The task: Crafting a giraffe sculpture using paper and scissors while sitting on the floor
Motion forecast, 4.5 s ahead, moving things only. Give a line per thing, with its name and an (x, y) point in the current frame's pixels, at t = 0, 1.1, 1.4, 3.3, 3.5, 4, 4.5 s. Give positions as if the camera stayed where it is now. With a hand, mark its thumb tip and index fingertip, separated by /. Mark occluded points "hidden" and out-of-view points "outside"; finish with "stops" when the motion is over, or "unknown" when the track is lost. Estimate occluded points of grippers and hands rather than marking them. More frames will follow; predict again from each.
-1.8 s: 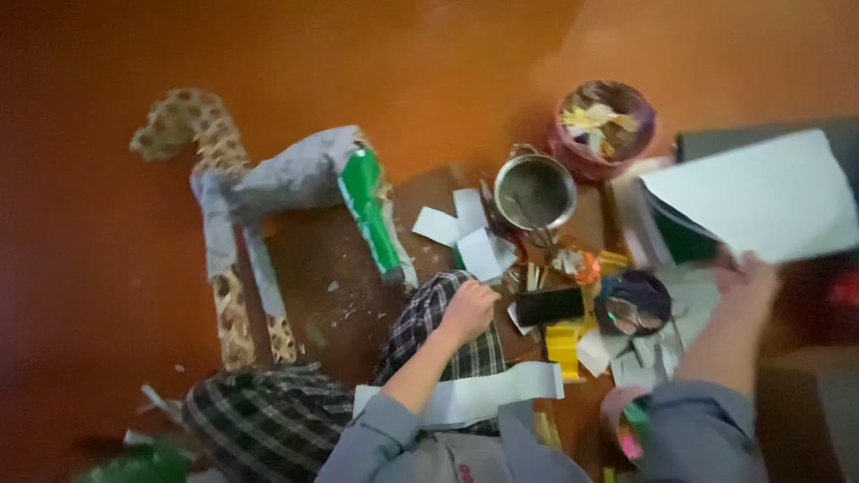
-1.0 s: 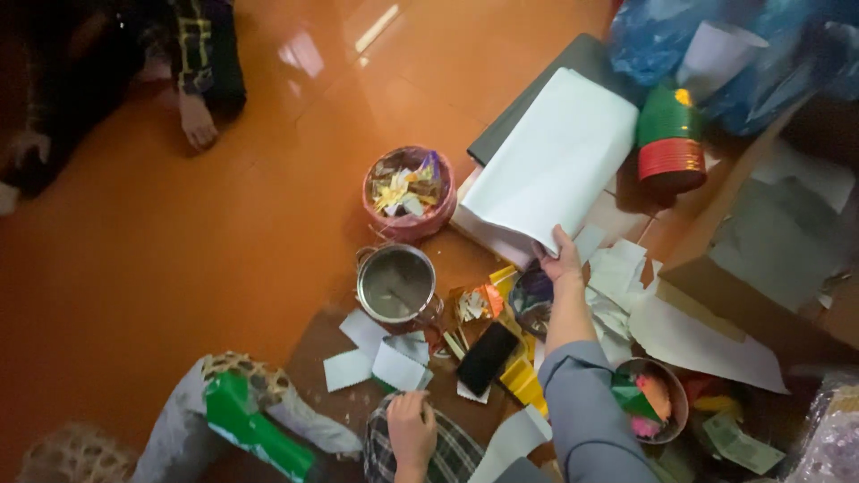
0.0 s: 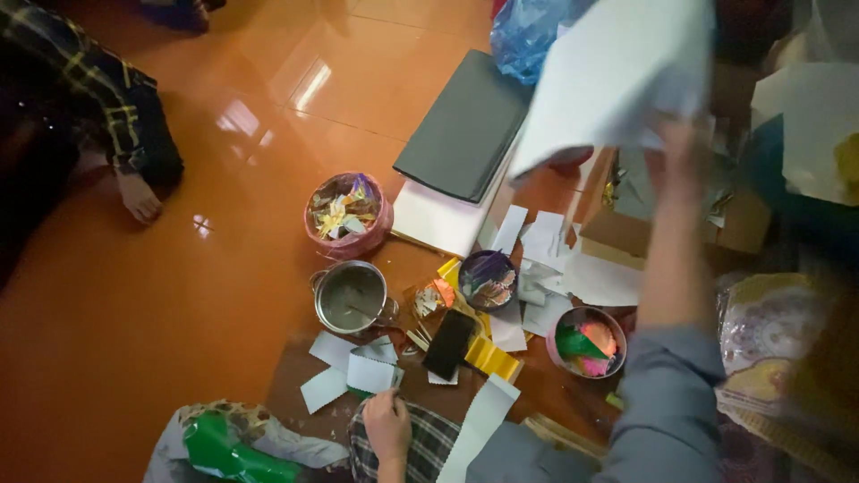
stack of white paper: (615, 74) (680, 213) (680, 213) hidden hidden hidden hidden
folded stack of black paper: (466, 127) (482, 133) (488, 126) (330, 339) (277, 423) (300, 477) (283, 481)
paper giraffe sculpture with a green leg: (188, 449) (188, 449) (188, 449) outside outside outside outside
left hand: (395, 399)/(399, 390) (408, 407)/(411, 399) (413, 399)/(418, 394) outside outside outside outside
right hand: (644, 108)/(677, 112) (495, 201)/(499, 194) (493, 190)/(497, 198) outside outside/(260, 482) outside/(326, 449) (340, 452)/(332, 434)

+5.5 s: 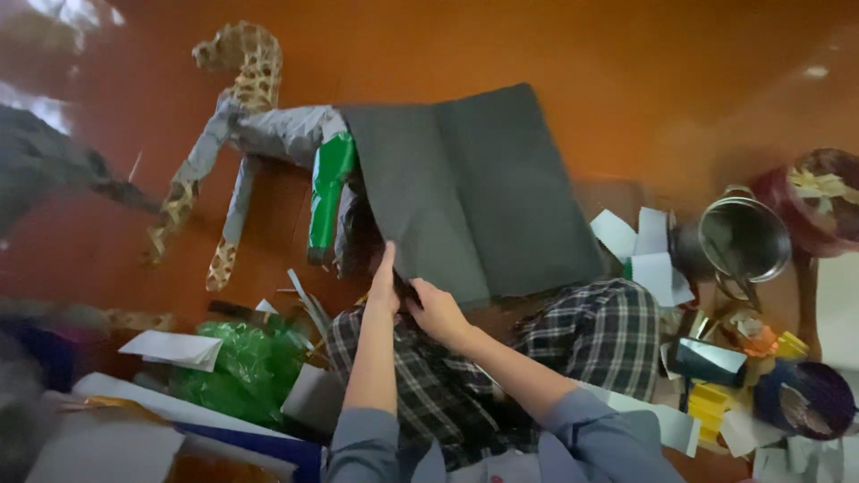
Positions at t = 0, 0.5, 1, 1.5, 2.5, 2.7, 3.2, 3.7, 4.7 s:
folded stack of black paper: (463, 195) (443, 189) (450, 198) (452, 204) (461, 197) (460, 199) (456, 199) (458, 204) (456, 209)
left hand: (396, 229)/(393, 253) (381, 237)/(375, 241) (390, 241)/(382, 249) (382, 230)/(384, 245) (373, 242)/(379, 257) (375, 242)/(381, 258) (398, 253)/(384, 227) (407, 250)/(393, 228) (389, 263)/(376, 237)
right hand: (403, 301)/(407, 289) (364, 344)/(349, 338) (396, 309)/(404, 303) (407, 298)/(409, 288) (415, 297)/(419, 292) (417, 295)/(426, 292) (438, 266)/(440, 273) (515, 230)/(516, 233) (538, 185)/(542, 176)

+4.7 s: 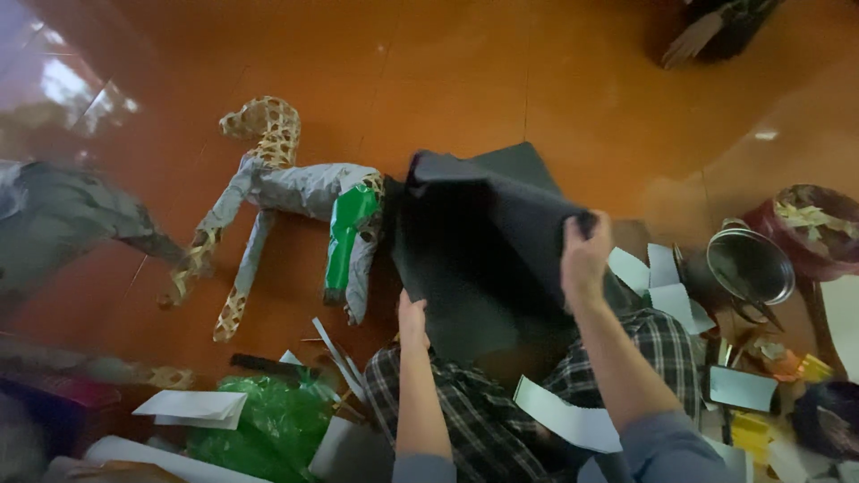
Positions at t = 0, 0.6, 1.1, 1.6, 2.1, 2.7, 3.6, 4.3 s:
folded stack of black paper: (494, 248) (524, 239) (497, 244) (507, 243) (488, 236) (489, 251) (491, 245) (511, 242)
left hand: (425, 306)/(410, 282) (426, 301)/(402, 287) (419, 296)/(388, 289) (493, 298)/(482, 294) (516, 313)/(512, 312) (532, 318)/(506, 311) (535, 331)/(502, 307) (532, 318)/(514, 289)
right hand: (575, 220)/(578, 212) (644, 255)/(653, 260) (581, 268)/(585, 256) (548, 271)/(550, 263) (586, 283)/(577, 283) (592, 274)/(594, 273) (572, 273)/(594, 260) (586, 264)/(574, 247)

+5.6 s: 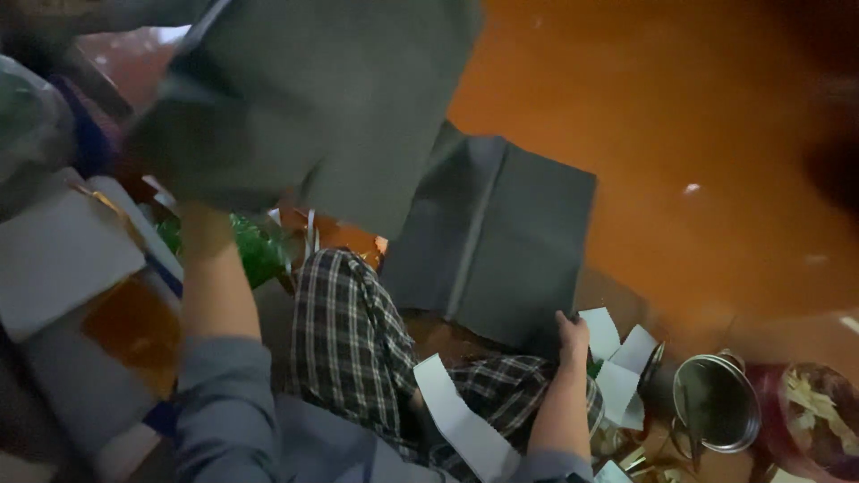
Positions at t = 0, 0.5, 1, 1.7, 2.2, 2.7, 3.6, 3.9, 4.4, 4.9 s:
folded stack of black paper: (490, 241) (490, 241) (496, 240) (496, 239) (513, 243) (541, 245) (524, 240) (535, 240) (528, 241) (521, 242)
single black paper sheet: (315, 101) (281, 136) (272, 125) stops
left hand: (207, 161)/(216, 150) (222, 245)/(167, 230) (416, 280)/(404, 264) (397, 275)/(382, 265) (454, 277)/(449, 264) (518, 297)/(522, 295) (447, 315)/(439, 299) (478, 301)/(481, 288) (487, 300)/(469, 278) (451, 293)/(425, 267)
right hand: (550, 310)/(562, 317) (549, 320)/(563, 322) (573, 322)/(582, 323) (569, 317)/(576, 322) (572, 317)/(575, 324) (583, 317)/(577, 327) (579, 317)/(577, 327) stops

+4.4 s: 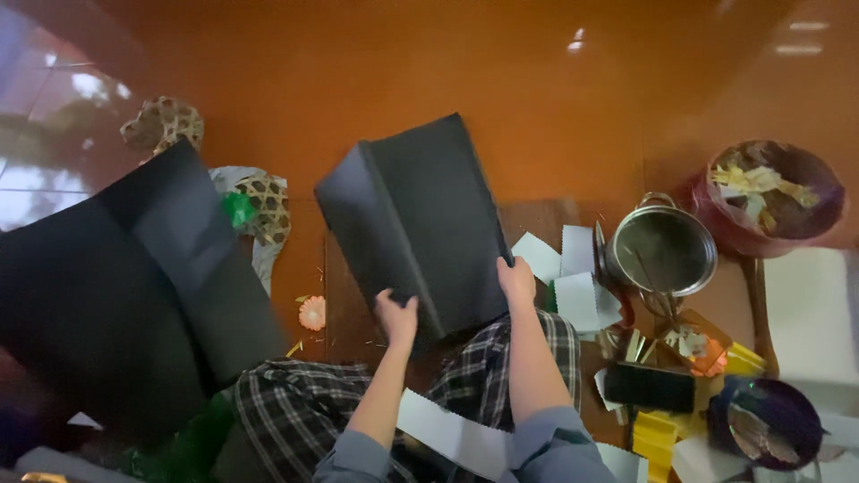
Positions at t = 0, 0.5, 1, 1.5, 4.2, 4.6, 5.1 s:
folded stack of black paper: (416, 225) (415, 228) (410, 236) (435, 222) outside hidden hidden
single black paper sheet: (134, 295) (134, 295) (134, 295) (134, 295) (134, 295) (134, 295) (151, 288)
left hand: (416, 302)/(390, 294) (390, 314)/(354, 309) (396, 304)/(387, 304) (470, 305)/(468, 293) (352, 319)/(338, 285) (257, 348)/(263, 334) (135, 393)/(77, 415)
right hand: (498, 258)/(506, 266) (498, 259)/(507, 266) (494, 261)/(505, 267) (502, 249)/(506, 263) outside (488, 279)/(479, 278) (456, 290)/(454, 292)

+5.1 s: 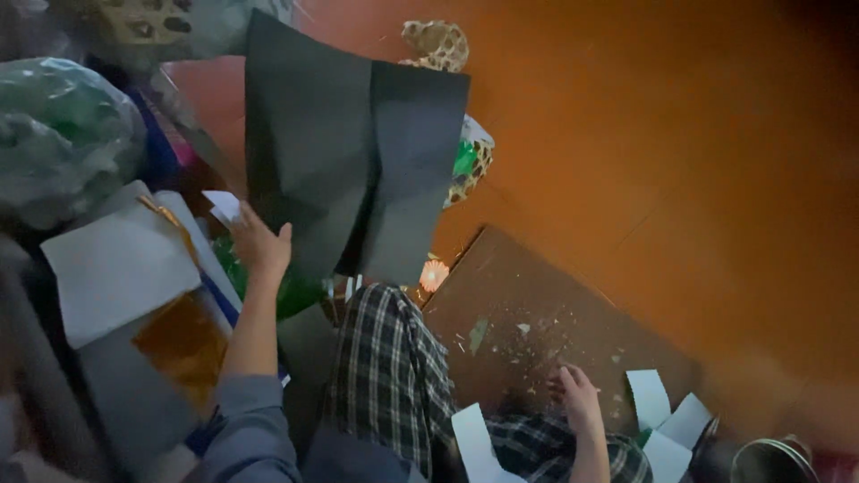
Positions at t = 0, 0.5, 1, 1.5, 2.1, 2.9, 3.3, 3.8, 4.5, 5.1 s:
single black paper sheet: (346, 154) (374, 167) (561, 132) (571, 230) (565, 270) (564, 302) (549, 298) (555, 323) (676, 423) (591, 367)
left hand: (286, 223)/(240, 203) (329, 184)/(330, 184) (567, 203)/(570, 181) (551, 334)/(535, 323) (549, 345)/(515, 336) (544, 352)/(515, 341) (548, 351)/(531, 342) (554, 329)/(560, 306) (474, 270)/(472, 266) (495, 205)/(481, 193)
right hand: (566, 367)/(556, 365) (565, 373)/(560, 371) (566, 376)/(568, 366) (595, 398)/(641, 370) (600, 388)/(628, 371) (620, 419)/(626, 403) (595, 424)/(617, 409) (632, 415)/(629, 433) outside (841, 409)/(839, 419)

